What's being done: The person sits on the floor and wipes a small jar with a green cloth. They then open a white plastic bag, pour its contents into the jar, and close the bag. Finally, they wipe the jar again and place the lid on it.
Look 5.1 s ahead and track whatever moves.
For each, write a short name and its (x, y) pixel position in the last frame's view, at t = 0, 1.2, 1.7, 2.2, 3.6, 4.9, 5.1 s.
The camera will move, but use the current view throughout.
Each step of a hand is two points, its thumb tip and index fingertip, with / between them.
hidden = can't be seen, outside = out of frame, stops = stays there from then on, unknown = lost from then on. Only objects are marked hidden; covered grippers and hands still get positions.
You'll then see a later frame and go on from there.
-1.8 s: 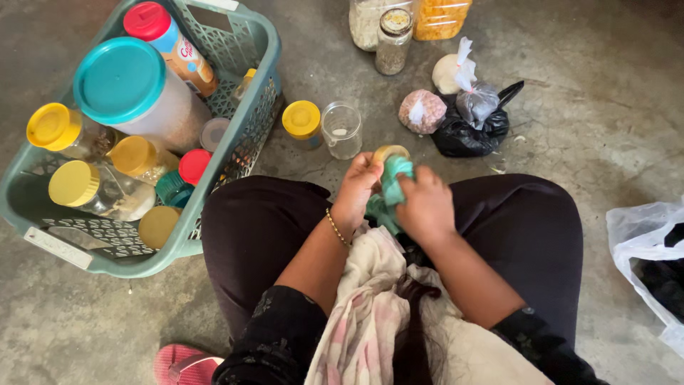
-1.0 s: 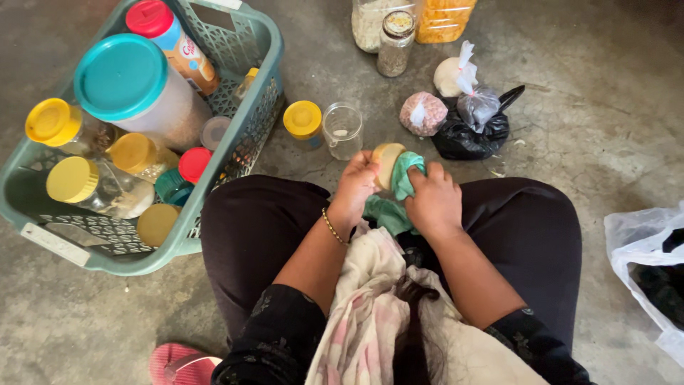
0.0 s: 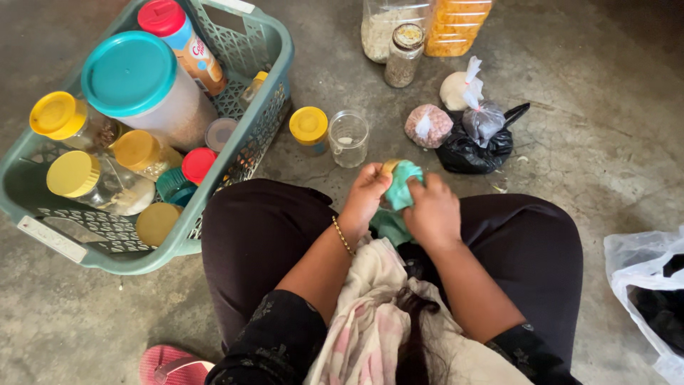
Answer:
tan jar lid: (392, 172) (391, 170) (396, 165) (386, 166) (402, 184) (382, 179) (382, 179)
green cloth: (398, 197) (400, 196) (393, 198) (386, 208) (411, 198) (418, 189) (416, 187)
left hand: (389, 177)/(390, 174) (389, 177)/(391, 174) (388, 172)/(390, 169) (373, 165)/(375, 160) (406, 195)/(404, 183) (376, 153)/(348, 117) (374, 155)/(322, 118)
right hand: (408, 210)/(410, 184) (411, 211)/(411, 185) (401, 212)/(404, 185) (400, 223)/(396, 199) (429, 198)/(424, 178) (422, 181)/(437, 154) (415, 180)/(421, 160)

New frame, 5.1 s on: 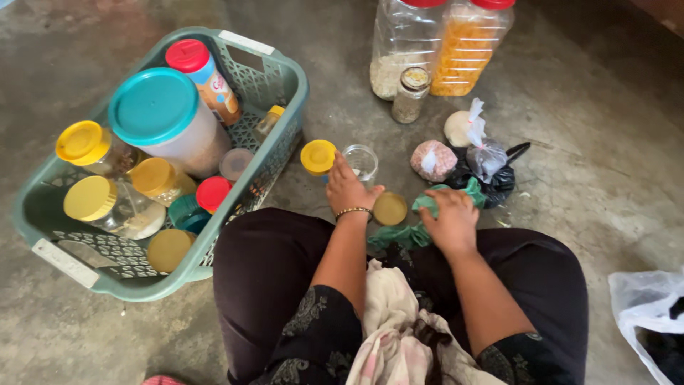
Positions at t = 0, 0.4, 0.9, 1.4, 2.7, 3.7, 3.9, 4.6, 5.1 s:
green cloth: (422, 219) (450, 219) stops
small clear jar: (359, 167) (378, 173) (417, 179) (399, 189) (362, 169) (356, 175) stops
small white spoon: hidden hidden hidden (413, 195) (408, 215) stops
small plastic bag of white grains: (463, 126) (463, 126) (463, 126) (463, 126) (463, 126) (463, 126) (454, 124) (423, 249) (410, 300)
left hand: (381, 187)/(333, 150) (389, 190)/(361, 153) (414, 202)/(407, 185) (410, 206)/(387, 174) (380, 182)/(341, 160) (406, 167)/(383, 142) (407, 167)/(388, 142) (429, 251)/(420, 203) (413, 270)/(412, 258)
right hand: (421, 212)/(427, 193) (405, 220)/(410, 194) (381, 214)/(396, 203) (389, 235)/(411, 202) (438, 190)/(440, 184) (456, 125)/(481, 111) (462, 127)/(471, 121) (439, 207)/(433, 213) (431, 250)/(439, 248)

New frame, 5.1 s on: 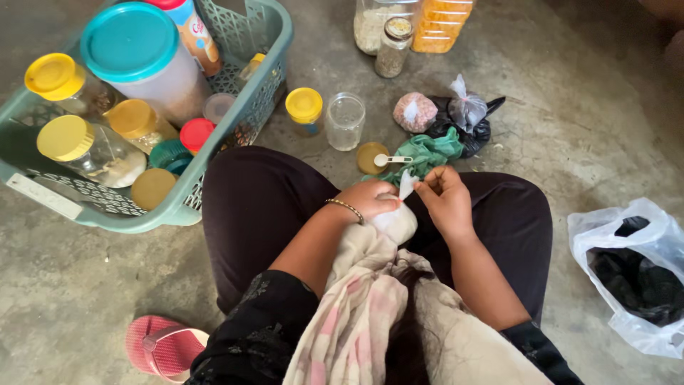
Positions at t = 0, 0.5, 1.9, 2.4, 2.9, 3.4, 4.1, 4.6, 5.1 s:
left hand: (397, 206)/(396, 198) (397, 191)/(393, 195) (398, 188)/(393, 194) (397, 199)/(400, 197) (409, 204)/(409, 194) (387, 175)/(391, 175) (405, 199)/(406, 197) (405, 188)/(399, 184) (395, 177)/(388, 178)
right hand: (414, 185)/(422, 183) (406, 201)/(407, 194) (409, 206)/(404, 210) (418, 208)/(398, 183) (421, 201)/(404, 173) (436, 189)/(425, 191) (424, 201)/(407, 175) (423, 197)/(407, 171) (426, 211)/(420, 221)

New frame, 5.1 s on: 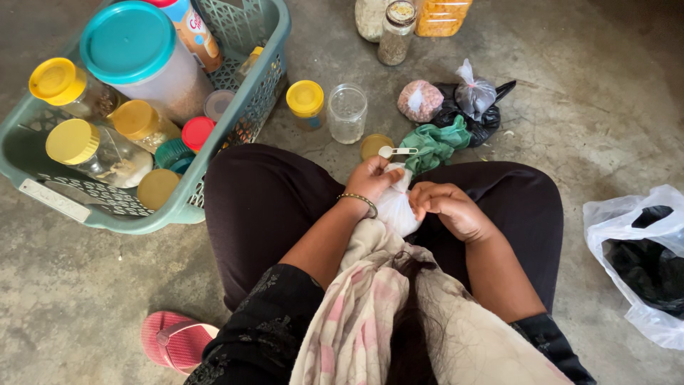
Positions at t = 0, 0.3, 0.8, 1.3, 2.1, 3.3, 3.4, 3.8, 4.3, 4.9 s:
thin rubber band: (404, 192) (413, 188) (424, 178) (411, 190) hidden hidden hidden hidden hidden hidden
left hand: (400, 172)/(392, 173) (400, 172)/(395, 173) (404, 175)/(400, 174) (401, 174)/(399, 171) (413, 197)/(405, 193) (416, 191)/(413, 179) (414, 187)/(415, 179) (408, 173)/(412, 177) (402, 173)/(403, 174) (393, 164)/(392, 166)
right hand: (429, 208)/(423, 217) (424, 204)/(432, 210) (437, 188)/(436, 152) (436, 192)/(423, 194) (450, 185)/(440, 155) (402, 199)/(401, 183) (417, 186)/(410, 173) (444, 170)/(441, 157) (423, 178)/(424, 180) (415, 188)/(422, 180)

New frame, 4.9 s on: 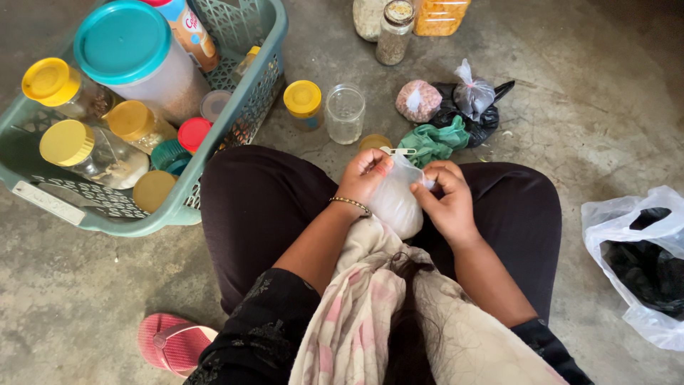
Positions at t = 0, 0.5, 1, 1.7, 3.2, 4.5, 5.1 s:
small plastic bag of white grains: (397, 201) (393, 197) (401, 194) (402, 158) (403, 104) (406, 109) (405, 120)
left hand: (390, 164)/(390, 166) (383, 160)/(383, 160) (373, 156)/(375, 153) (366, 125)/(364, 120) (358, 71)/(342, 43) (373, 94)/(389, 95) (367, 131)/(401, 122)
right hand: (412, 188)/(420, 180) (406, 206)/(415, 198) (449, 205)/(460, 204) (412, 187)/(440, 148) (434, 81)/(426, 83) (411, 108)/(414, 96) (415, 100)/(417, 101)

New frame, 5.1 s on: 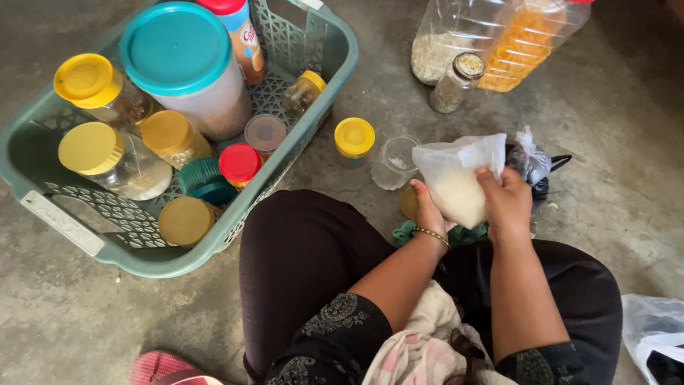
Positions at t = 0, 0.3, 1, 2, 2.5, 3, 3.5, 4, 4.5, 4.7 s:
small plastic bag of white grains: (457, 182) (452, 173) (447, 162) (440, 154) (433, 160) (426, 159) (421, 155) (419, 152) (411, 154) (410, 152)
left hand: (411, 182)/(445, 177) (414, 178)/(447, 174) (418, 172)/(452, 168) (424, 162)/(460, 160) (422, 161)/(458, 158) (417, 159)/(451, 155) (415, 156)/(446, 151) (414, 154)/(444, 149) (395, 161)/(429, 150) (398, 159)/(426, 150)
right hand: (481, 170)/(479, 169) (473, 159)/(474, 160) (468, 142)/(474, 142) (461, 131)/(468, 129) (455, 141)/(450, 131) (447, 142)/(437, 132) (436, 139)/(424, 131) (436, 136)/(428, 125) (420, 139)/(406, 132) (421, 136)/(405, 130)

